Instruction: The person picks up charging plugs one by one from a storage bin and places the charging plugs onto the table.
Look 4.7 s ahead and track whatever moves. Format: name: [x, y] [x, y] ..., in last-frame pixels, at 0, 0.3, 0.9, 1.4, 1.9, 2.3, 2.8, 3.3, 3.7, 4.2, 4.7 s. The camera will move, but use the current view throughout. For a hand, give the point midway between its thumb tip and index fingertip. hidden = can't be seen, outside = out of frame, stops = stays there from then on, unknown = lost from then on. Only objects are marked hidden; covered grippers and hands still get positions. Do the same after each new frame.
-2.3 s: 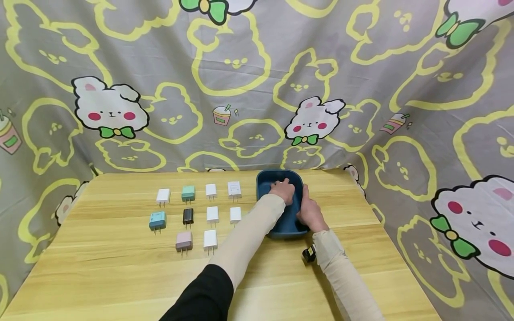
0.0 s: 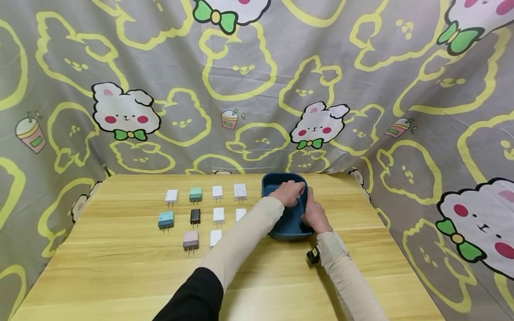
small white charging plug: hidden hidden [299, 193] [301, 191] [302, 192] [295, 194] [287, 195] [278, 200] [273, 203] [264, 205] [249, 210]
left hand: [299, 198] [301, 197] [303, 195] [305, 194] [306, 194] [300, 194] [290, 194] [281, 198] [275, 200] [265, 202] [248, 208]

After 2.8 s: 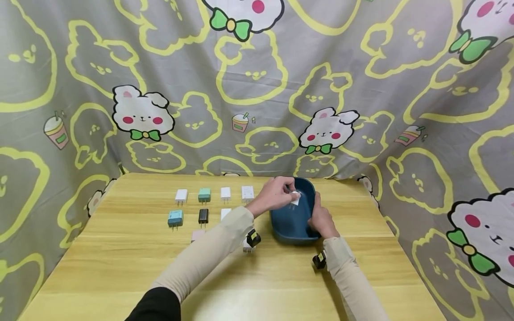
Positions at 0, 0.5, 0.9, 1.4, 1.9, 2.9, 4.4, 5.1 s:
small white charging plug: [295, 198] [286, 202] [281, 205] [272, 206] [257, 211] [225, 222] [180, 231] [175, 236]
left hand: [297, 197] [288, 200] [282, 202] [272, 204] [256, 209] [224, 219] [179, 228] [175, 233]

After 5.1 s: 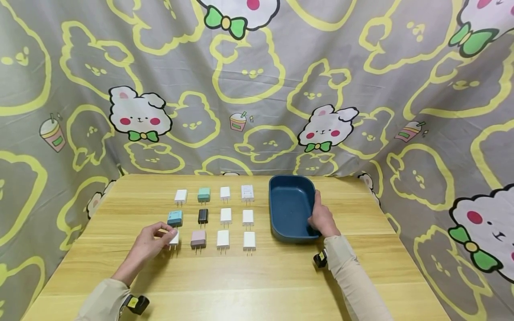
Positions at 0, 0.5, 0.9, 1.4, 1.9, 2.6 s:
left hand: [173, 234] [173, 238] [175, 239] [175, 241] [175, 241] [160, 206]
right hand: [317, 205] [316, 205] [316, 205] [316, 205] [316, 205] [320, 191]

